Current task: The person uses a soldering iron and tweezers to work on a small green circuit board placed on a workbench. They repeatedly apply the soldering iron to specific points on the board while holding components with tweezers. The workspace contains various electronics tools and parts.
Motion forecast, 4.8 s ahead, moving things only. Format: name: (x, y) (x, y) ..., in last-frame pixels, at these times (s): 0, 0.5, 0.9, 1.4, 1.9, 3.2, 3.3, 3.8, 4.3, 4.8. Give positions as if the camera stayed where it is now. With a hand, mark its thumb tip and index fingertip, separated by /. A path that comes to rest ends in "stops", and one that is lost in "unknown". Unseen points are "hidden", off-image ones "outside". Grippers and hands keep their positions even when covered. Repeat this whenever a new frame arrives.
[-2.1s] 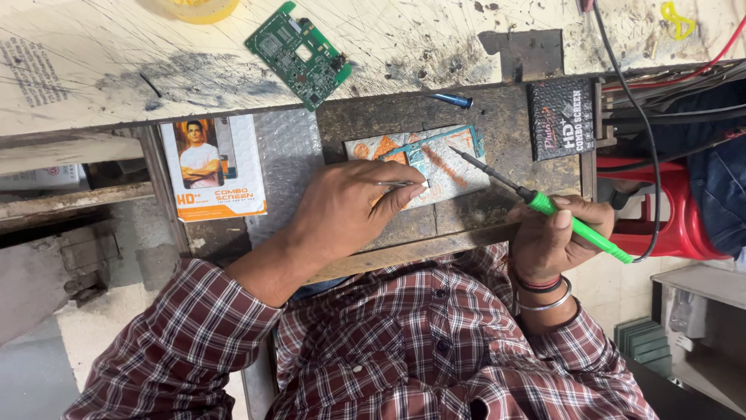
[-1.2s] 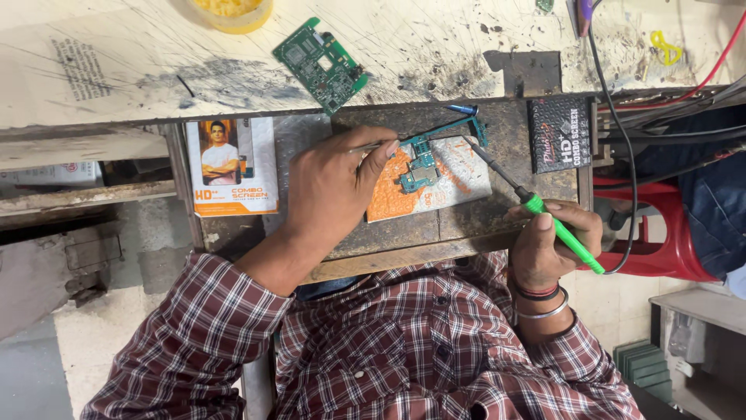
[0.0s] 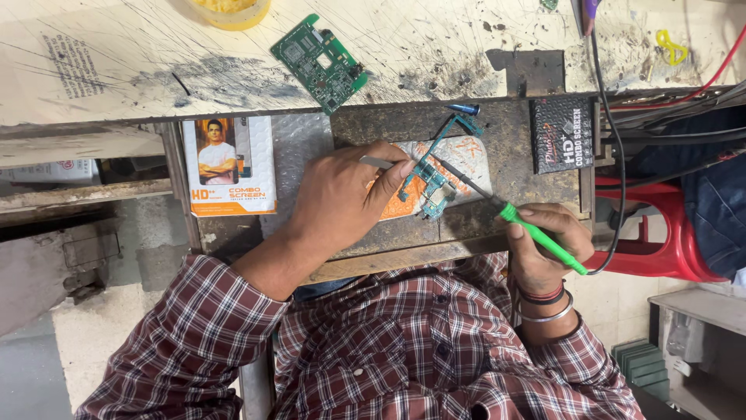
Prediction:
green-handled soldering iron: (511, 213) (511, 218) (526, 214) (511, 215) (519, 211) (531, 216) (533, 213) stops
metal tweezers: (385, 163) (385, 165) (397, 170) (407, 173) (419, 173) (435, 179) (438, 178) (447, 181) stops
teal phone circuit board with long arm: (429, 176) (429, 177) (437, 179) (450, 181) (464, 183) (479, 189) (483, 189) (491, 190) stops
left hand: (410, 167)/(400, 168) (409, 168)/(400, 167) (419, 173)/(409, 172) (431, 174)/(420, 172) (444, 175)/(432, 174) (460, 181)/(448, 181) (463, 180)/(453, 180) (470, 181)/(461, 181) stops
right hand: (512, 220)/(524, 213) (531, 230)/(526, 213) (553, 224)/(550, 219) (533, 222)/(531, 214) (541, 215)/(537, 211) (551, 220)/(545, 216) (557, 216)/(550, 213) stops

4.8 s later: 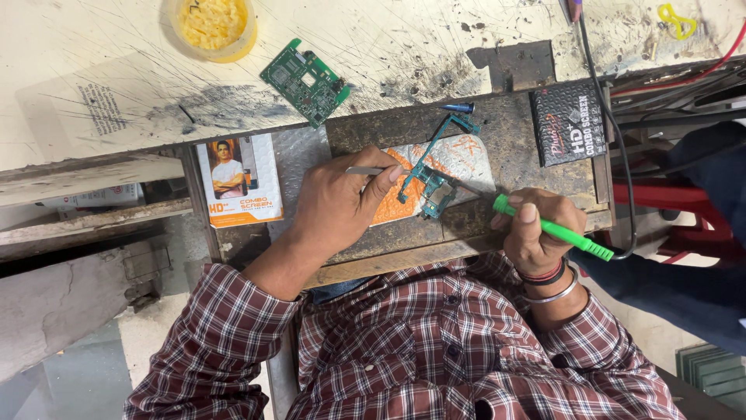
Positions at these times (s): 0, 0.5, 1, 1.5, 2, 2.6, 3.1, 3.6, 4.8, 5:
green-handled soldering iron: (504, 204) (506, 202) (505, 206) (498, 208) (494, 209) (493, 203) (491, 202) (498, 202) (541, 205) (543, 206)
metal tweezers: (372, 170) (373, 168) (376, 168) (370, 166) (362, 166) (355, 165) (352, 163) (363, 164) (417, 185) (411, 174)
teal phone circuit board with long arm: (428, 177) (431, 175) (432, 175) (427, 173) (422, 173) (416, 171) (414, 170) (424, 170) (455, 175) (453, 170)
left hand: (400, 170)/(393, 170) (400, 167)/(395, 167) (403, 167)/(398, 167) (398, 167)/(391, 168) (390, 165)/(385, 167) (382, 165)/(378, 165) (379, 162)/(375, 163) (390, 164)/(385, 164) (440, 189)/(432, 186) (432, 173)/(422, 173)
right hand: (530, 204)/(526, 205) (533, 201)/(528, 202) (530, 205)/(527, 204) (523, 207)/(518, 206) (520, 207)/(517, 207) (520, 201)/(514, 200) (516, 201)/(514, 200) (524, 203)/(522, 204) (574, 208)/(569, 203) (576, 208)/(572, 203)

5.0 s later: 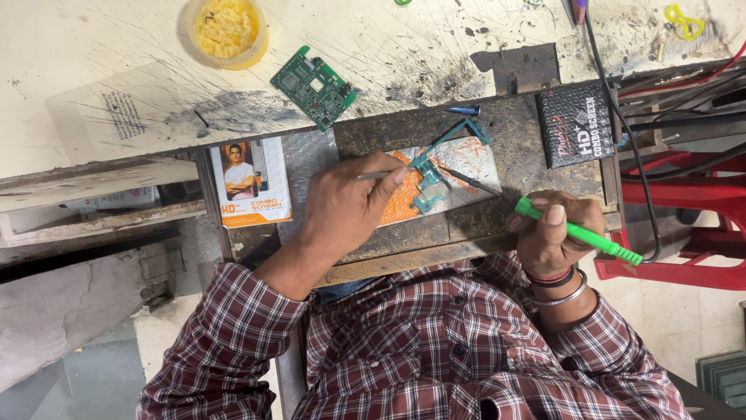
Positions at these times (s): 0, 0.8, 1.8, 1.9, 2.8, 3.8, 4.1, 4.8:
green-handled soldering iron: (525, 208) (523, 211) (540, 216) (541, 220) (551, 225) (555, 229) stops
metal tweezers: (382, 174) (420, 189) (454, 197) (457, 199) (471, 206) (473, 210) stops
teal phone circuit board with long arm: (427, 170) (450, 174) (481, 182) (483, 186) (496, 194) (498, 197) stops
left hand: (404, 173)/(395, 173) (443, 190)/(434, 189) (477, 198)/(466, 197) (479, 200)/(468, 199) (492, 208)/(480, 206) (494, 212)/(482, 210) stops
right hand: (558, 210)/(555, 205) (543, 214)/(547, 214) (557, 217)/(563, 223) (557, 220)/(562, 223) (569, 226)/(571, 232) (570, 232)/(573, 232) (569, 232)/(571, 232) (566, 235)/(570, 237)

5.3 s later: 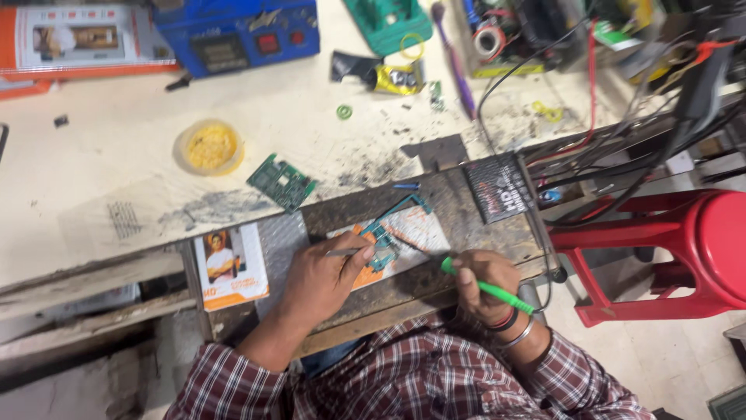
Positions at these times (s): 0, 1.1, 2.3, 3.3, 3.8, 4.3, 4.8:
green-handled soldering iron: (450, 266) (431, 253) (421, 264) (416, 257) stops
metal tweezers: (346, 252) (335, 241) (326, 246) (318, 241) stops
teal phone circuit board with long arm: (380, 237) (363, 224) (354, 228) (346, 223) stops
left hand: (370, 248)/(367, 248) (357, 238)/(353, 238) (347, 243)/(342, 245) (339, 239)/(336, 239) stops
right hand: (465, 266)/(472, 274) (443, 252)/(450, 253) (433, 263)/(441, 263) (428, 257)/(434, 253) stops

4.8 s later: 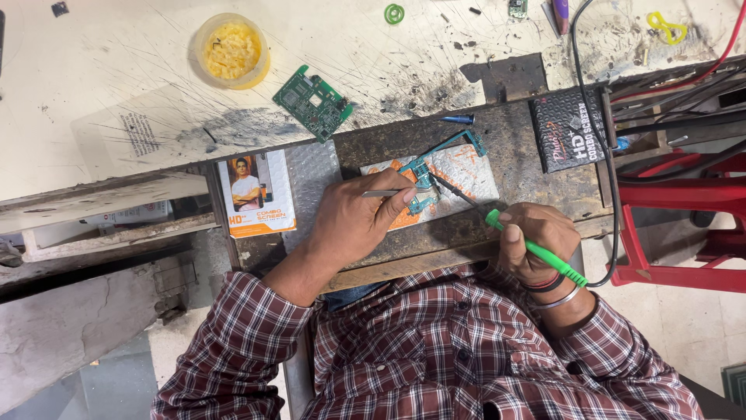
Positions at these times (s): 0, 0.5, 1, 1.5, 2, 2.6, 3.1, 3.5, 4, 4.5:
metal tweezers: (388, 194) (385, 193) (386, 191) (387, 190) (392, 189) (402, 191) (406, 193) (408, 194) stops
teal phone circuit board with long arm: (421, 174) (419, 174) (419, 172) (420, 171) (423, 170) (434, 174) (435, 176) (437, 177) stops
left hand: (412, 193)/(406, 192) (409, 192)/(401, 192) (410, 192)/(403, 192) (411, 190)/(405, 188) (416, 188)/(409, 187) (426, 192)/(419, 190) (431, 194)/(423, 192) (433, 194)/(424, 192) stops

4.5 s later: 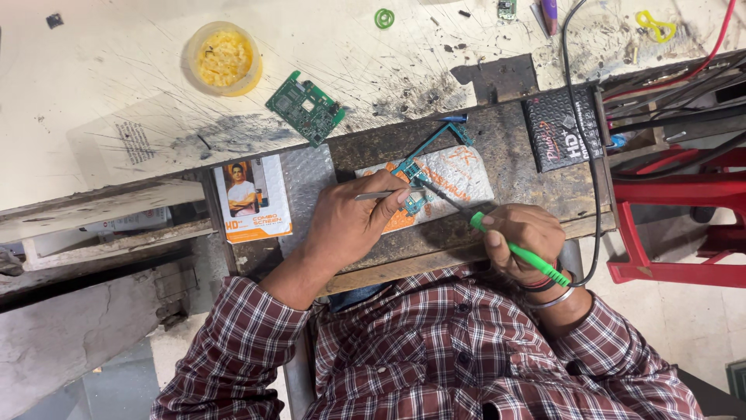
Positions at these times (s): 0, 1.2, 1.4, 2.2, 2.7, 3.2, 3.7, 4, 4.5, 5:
left hand: (406, 192)/(398, 191) (404, 202)/(398, 197) (404, 201)/(398, 197) (401, 199)/(394, 195) (401, 199)/(395, 197) (400, 200)/(394, 196) (397, 204)/(391, 200) (396, 201)/(390, 197) stops

